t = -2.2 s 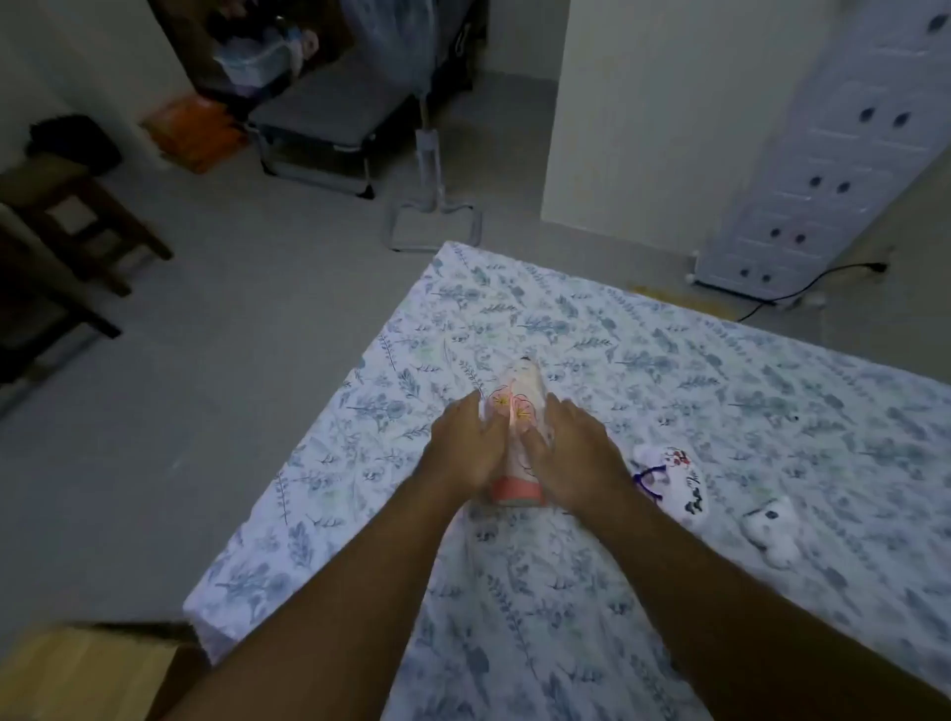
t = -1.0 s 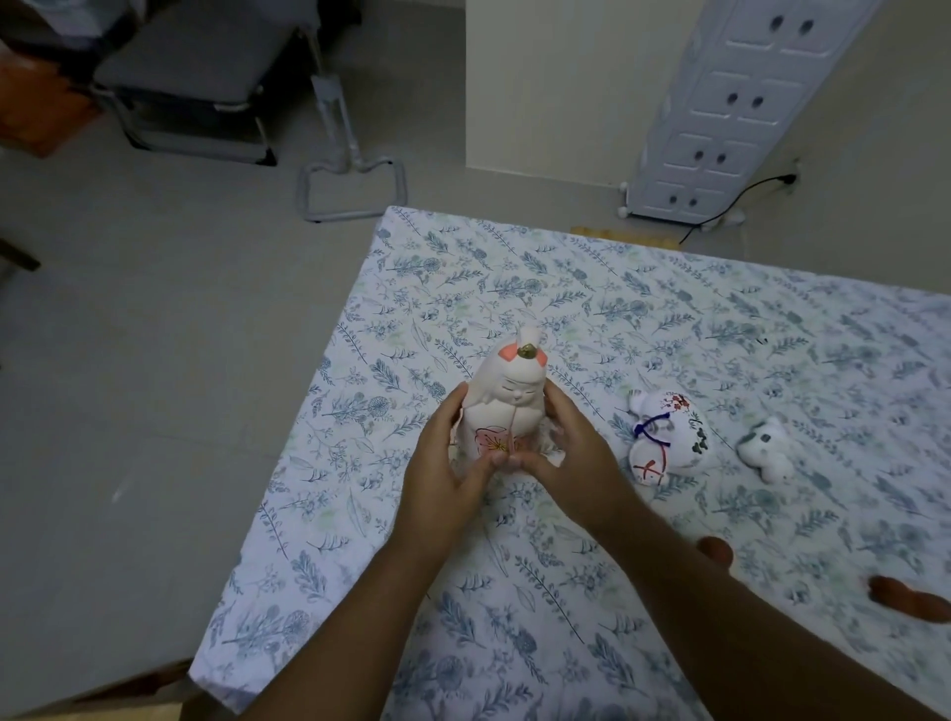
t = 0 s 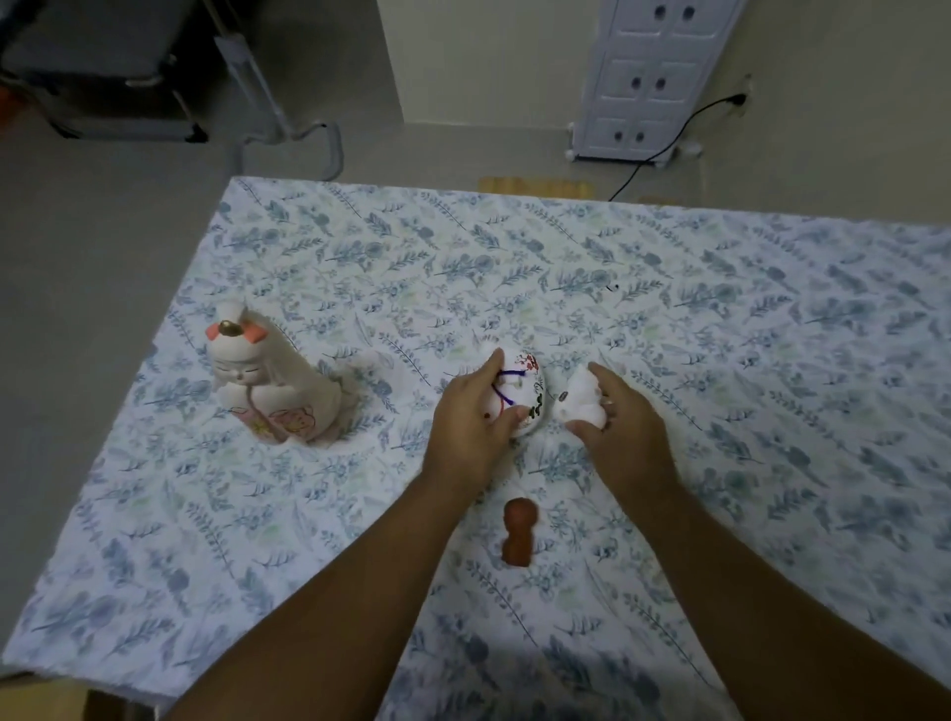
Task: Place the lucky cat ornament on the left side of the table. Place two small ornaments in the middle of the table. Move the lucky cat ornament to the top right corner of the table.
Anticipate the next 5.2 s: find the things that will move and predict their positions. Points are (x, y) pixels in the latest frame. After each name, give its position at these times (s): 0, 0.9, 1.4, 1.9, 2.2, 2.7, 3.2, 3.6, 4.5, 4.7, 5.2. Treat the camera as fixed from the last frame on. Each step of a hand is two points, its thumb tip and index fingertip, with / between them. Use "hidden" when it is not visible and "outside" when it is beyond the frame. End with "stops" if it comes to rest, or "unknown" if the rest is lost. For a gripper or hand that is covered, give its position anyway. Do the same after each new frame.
large white and pink ceramic figurine (lucky cat ornament): (273, 384) (273, 384) (273, 384) (273, 384) (273, 384) (273, 384) (273, 376) (327, 311) outside outside outside
small brown wooden figurine: hidden hidden (661, 550) (577, 535) (575, 534) hidden hidden hidden hidden hidden hidden
left hand: (518, 408)/(490, 351) (528, 507)/(514, 457) (537, 543)/(533, 527) (513, 552)/(511, 531) (530, 561)/(509, 532) (407, 545)/(375, 484) (262, 418)/(235, 358) (257, 370)/(248, 298) outside outside outside
right hand: (570, 427)/(591, 372) (639, 481)/(665, 440) (651, 579)/(663, 543) (579, 556)/(565, 513) (570, 551)/(559, 512) (458, 533)/(474, 473) (271, 434)/(279, 356) (285, 403)/(314, 292) outside outside outside

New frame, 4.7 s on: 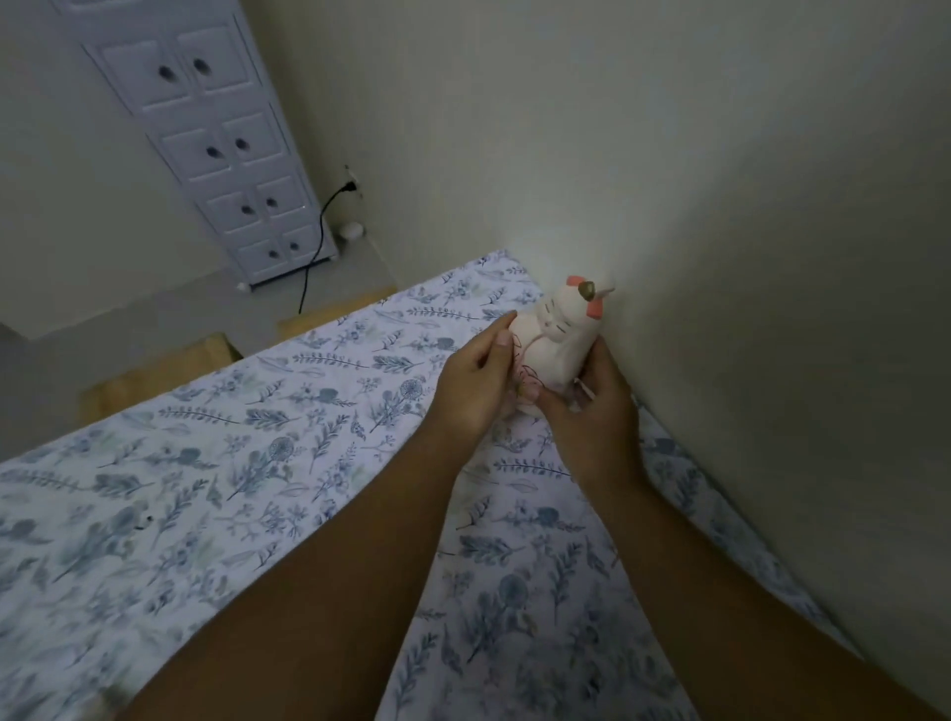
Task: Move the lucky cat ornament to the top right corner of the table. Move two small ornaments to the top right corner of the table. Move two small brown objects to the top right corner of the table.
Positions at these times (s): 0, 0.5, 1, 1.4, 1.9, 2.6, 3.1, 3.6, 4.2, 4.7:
white ornament with purple cord: outside outside outside outside outside (462, 551) (602, 451) (597, 451) stops
small white animal ornament: outside outside outside outside outside (546, 565) (638, 498) (639, 524) (633, 513) (633, 513)
left hand: (506, 334)/(514, 314) (519, 328)/(537, 311) (448, 412)/(440, 378) outside outside (447, 592)/(441, 593) (598, 484)/(595, 441) (603, 491)/(587, 440) outside/(213, 713) outside
right hand: (525, 381)/(567, 323) (540, 388)/(593, 333) (518, 441)/(571, 388) outside/(127, 669) outside/(65, 716) (510, 600)/(551, 537) (609, 518)/(643, 481) (601, 540)/(642, 510) outside/(394, 627) outside

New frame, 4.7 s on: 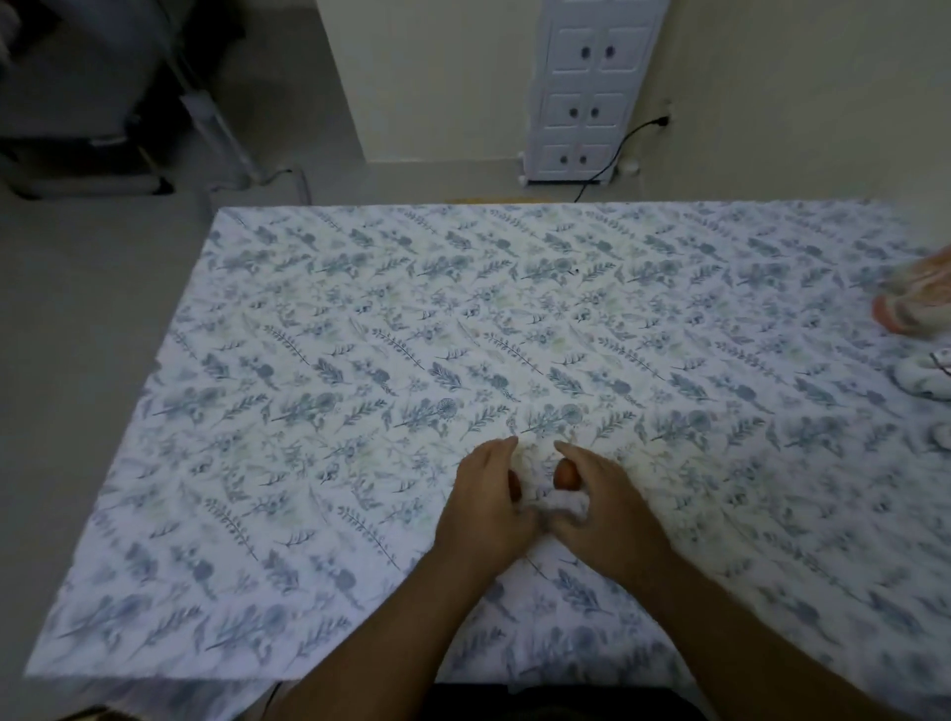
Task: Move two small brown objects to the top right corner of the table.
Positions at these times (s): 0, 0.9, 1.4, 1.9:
small brown wooden figurine: (513, 486) (919, 486) outside outside
small brown wooden figurine: (566, 476) outside outside outside
left hand: (537, 504)/(516, 436) (933, 512)/(944, 485) outside outside
right hand: (551, 512)/(558, 445) outside outside outside

